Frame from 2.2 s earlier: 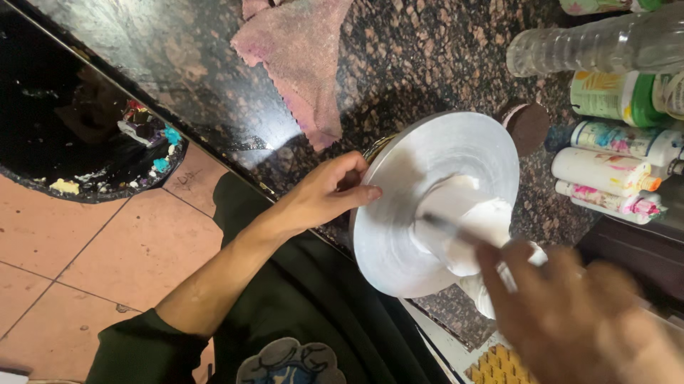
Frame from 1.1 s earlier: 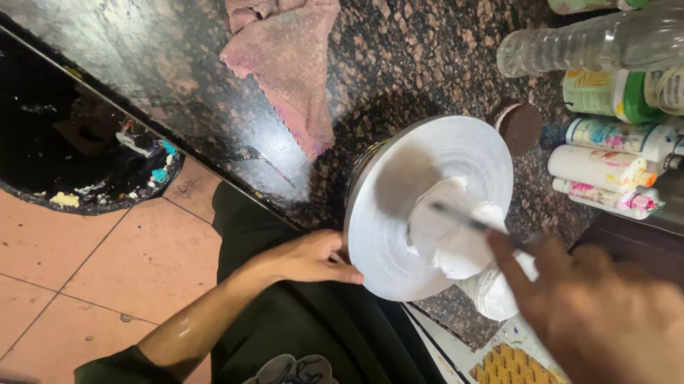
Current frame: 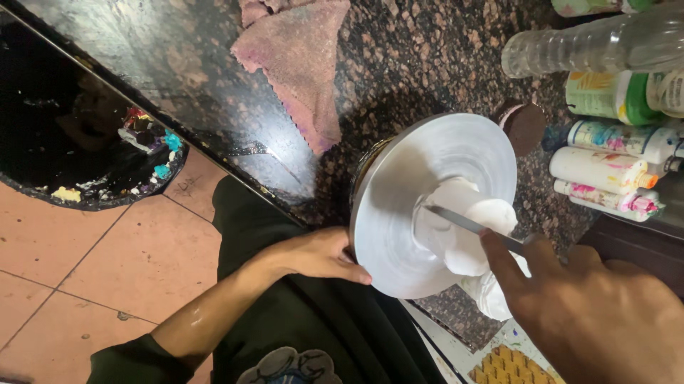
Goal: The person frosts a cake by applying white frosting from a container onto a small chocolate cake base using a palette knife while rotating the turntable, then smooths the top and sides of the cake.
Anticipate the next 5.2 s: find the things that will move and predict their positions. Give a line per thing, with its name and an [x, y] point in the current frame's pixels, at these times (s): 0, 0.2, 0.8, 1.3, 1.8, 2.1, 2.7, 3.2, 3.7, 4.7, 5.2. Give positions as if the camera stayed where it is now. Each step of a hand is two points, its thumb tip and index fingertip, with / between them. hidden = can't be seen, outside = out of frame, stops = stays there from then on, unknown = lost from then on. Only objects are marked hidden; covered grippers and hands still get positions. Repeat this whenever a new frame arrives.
round metal cake turntable: [434, 206] [437, 207] [433, 211] [423, 223] [403, 214] [399, 196] [404, 225] [396, 211] [402, 216] [382, 194] [424, 241]
small white frosted cake: [466, 226] [468, 228] [465, 228] [450, 239] [413, 211] [404, 185] [409, 215] [398, 206] [405, 213] [388, 183] [431, 232]
long metal palette knife: [504, 241] [504, 242] [496, 259] [473, 275] [447, 350] [427, 368] [395, 329] [383, 318] [398, 321] [395, 351] [415, 329]
left hand: [365, 276]/[385, 234] [360, 218]/[353, 201] [364, 223]/[368, 192] [349, 238]/[355, 218] [330, 220]/[338, 214] [365, 127]/[364, 126] [351, 346]/[356, 324] [332, 286]/[333, 284] [336, 279]/[337, 280] [340, 146]/[327, 138] [413, 352]/[421, 331]
right hand: [545, 290]/[496, 235] [552, 288]/[497, 236] [534, 305]/[489, 251] [549, 346]/[488, 292] [425, 363]/[449, 349] outside/[430, 374] [397, 331]/[415, 300] [383, 317]/[402, 288] [397, 328]/[420, 305] [395, 353]/[393, 346] [408, 342]/[427, 312]

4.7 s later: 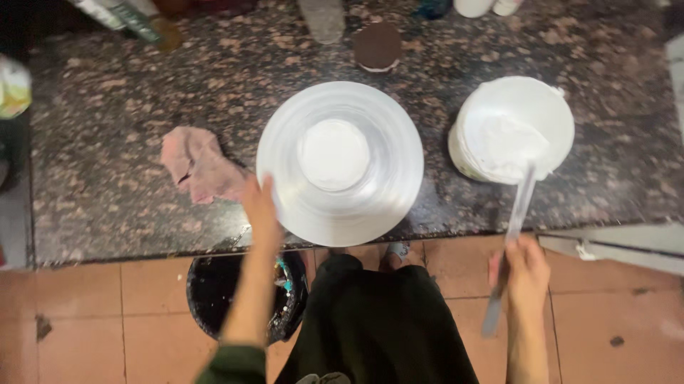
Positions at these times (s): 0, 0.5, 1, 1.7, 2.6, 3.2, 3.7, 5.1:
small white frosted cake: [333, 156] [328, 160] [338, 166] [340, 170] [335, 167] [337, 162] [339, 166] [339, 176]
long metal palette knife: [511, 243] [432, 216] [402, 207] [399, 213] [498, 225] [508, 240] [453, 218] [404, 214]
left hand: [269, 179]/[271, 180] [420, 233]/[429, 213] [399, 220]/[407, 221] [397, 223]/[405, 220] [400, 252]/[414, 248] [350, 240]/[366, 236] [264, 171]/[273, 171] [405, 239]/[415, 214]
right hand: [510, 244]/[506, 241] [434, 229]/[432, 194] [408, 226]/[405, 188] [409, 227]/[402, 188] [492, 255]/[499, 225] [509, 241]/[501, 245] [457, 223]/[453, 197] [416, 230]/[395, 197]

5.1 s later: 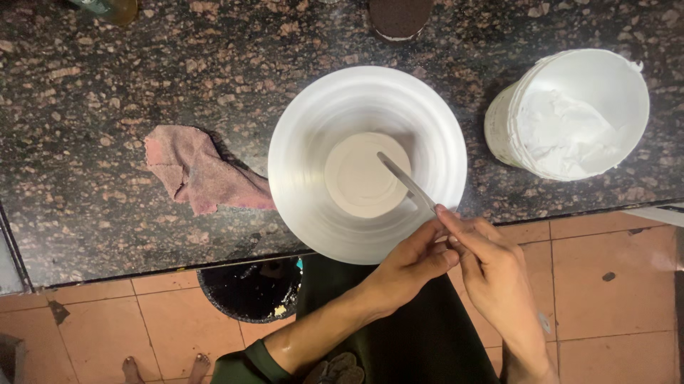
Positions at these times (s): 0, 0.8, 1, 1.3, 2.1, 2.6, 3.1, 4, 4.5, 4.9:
round metal cake turntable: [368, 165] [368, 165] [368, 163] [370, 163] [362, 161] [354, 158] [363, 161] [368, 159] stops
small white frosted cake: [368, 175] [369, 172] [371, 170] [371, 169] [363, 162] [344, 157] [353, 155] [361, 168] [362, 173] [359, 174]
long metal palette knife: [449, 224] [444, 225] [442, 226] [439, 225] [553, 184] [542, 238] [490, 235] [418, 240] [412, 239] [411, 239]
left hand: [453, 256]/[459, 218] [448, 259]/[456, 222] [447, 257]/[455, 221] [445, 259]/[454, 223] [348, 259]/[362, 257] [286, 216]/[295, 209] [411, 286]/[410, 260] [453, 344]/[463, 320] [449, 339]/[457, 312] [448, 338]/[457, 309]
right hand: [464, 243]/[441, 207] [459, 244]/[435, 209] [456, 242]/[432, 209] [454, 242]/[428, 209] [543, 201]/[553, 167] [534, 256]/[548, 232] [490, 226]/[479, 197] [421, 248]/[420, 190] [415, 245]/[413, 195] [416, 244]/[411, 197]

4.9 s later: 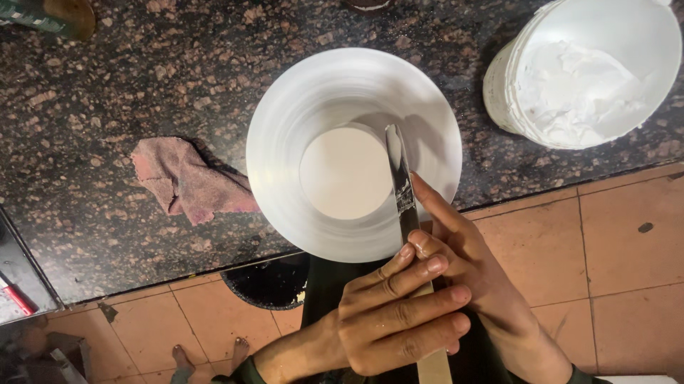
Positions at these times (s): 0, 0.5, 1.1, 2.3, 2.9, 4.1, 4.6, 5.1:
round metal cake turntable: [354, 155] [355, 154] [356, 154] [354, 154] [354, 155] [353, 162] [342, 149] [350, 136]
small white frosted cake: [345, 173] [346, 172] [346, 172] [343, 172] [341, 172] [340, 168] [333, 149] [346, 129]
long metal palette knife: [411, 237] [412, 237] [414, 237] [414, 241] [416, 248] [480, 222] [518, 235] [448, 220]
left hand: [459, 344]/[465, 316] [460, 345]/[467, 315] [463, 344]/[471, 312] [463, 340]/[470, 311] [470, 340]/[475, 312] [463, 305]/[490, 288] [343, 249]/[356, 240] [248, 180]/[258, 171]
right hand: [419, 240]/[411, 186] [420, 240]/[412, 188] [421, 244]/[412, 185] [420, 240]/[406, 187] [426, 241]/[412, 195] [484, 203]/[461, 181] [518, 221]/[502, 220] [451, 216]/[445, 174]

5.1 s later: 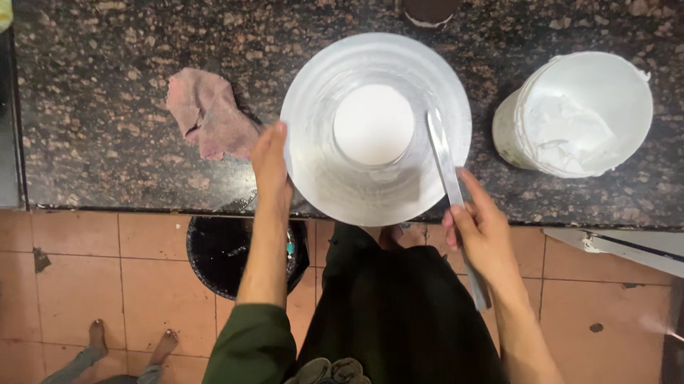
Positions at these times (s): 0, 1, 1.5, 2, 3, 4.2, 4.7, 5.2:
round metal cake turntable: [376, 130] [377, 129] [375, 124] [385, 119] [368, 110] stops
small white frosted cake: [374, 125] [377, 125] [375, 118] [385, 110] [370, 97] stops
long metal palette knife: [456, 205] [449, 213] [553, 195] [507, 212] [491, 119] stops
left hand: [280, 133]/[290, 130] [356, 218]/[363, 212] [361, 215]/[368, 206] [394, 219]/[400, 208] [567, 127]/[578, 125] outside outside outside
right hand: [455, 209]/[459, 172] [448, 220]/[446, 183] [537, 215]/[556, 184] [503, 225]/[514, 199] [638, 99]/[634, 87] unknown

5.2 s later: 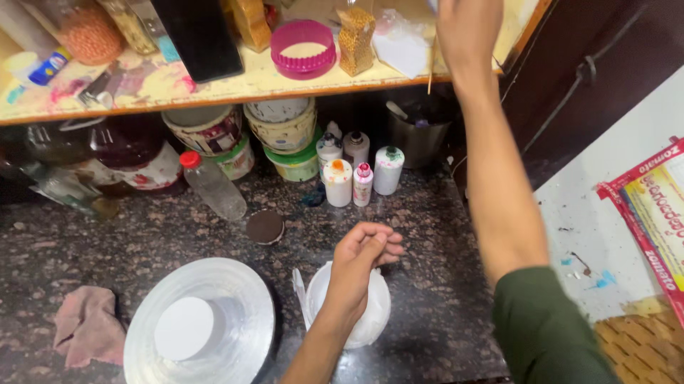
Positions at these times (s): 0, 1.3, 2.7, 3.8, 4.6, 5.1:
round metal cake turntable: [199, 333] [199, 333] [208, 325] stops
small white frosted cake: [186, 329] [186, 329] [208, 332] stops
small plastic icing scraper: hidden [243, 353] [219, 324] [218, 331] stops
left hand: [383, 233]/[390, 231] [196, 374]/[189, 375] outside [132, 381]/[145, 376] outside/[146, 382] outside

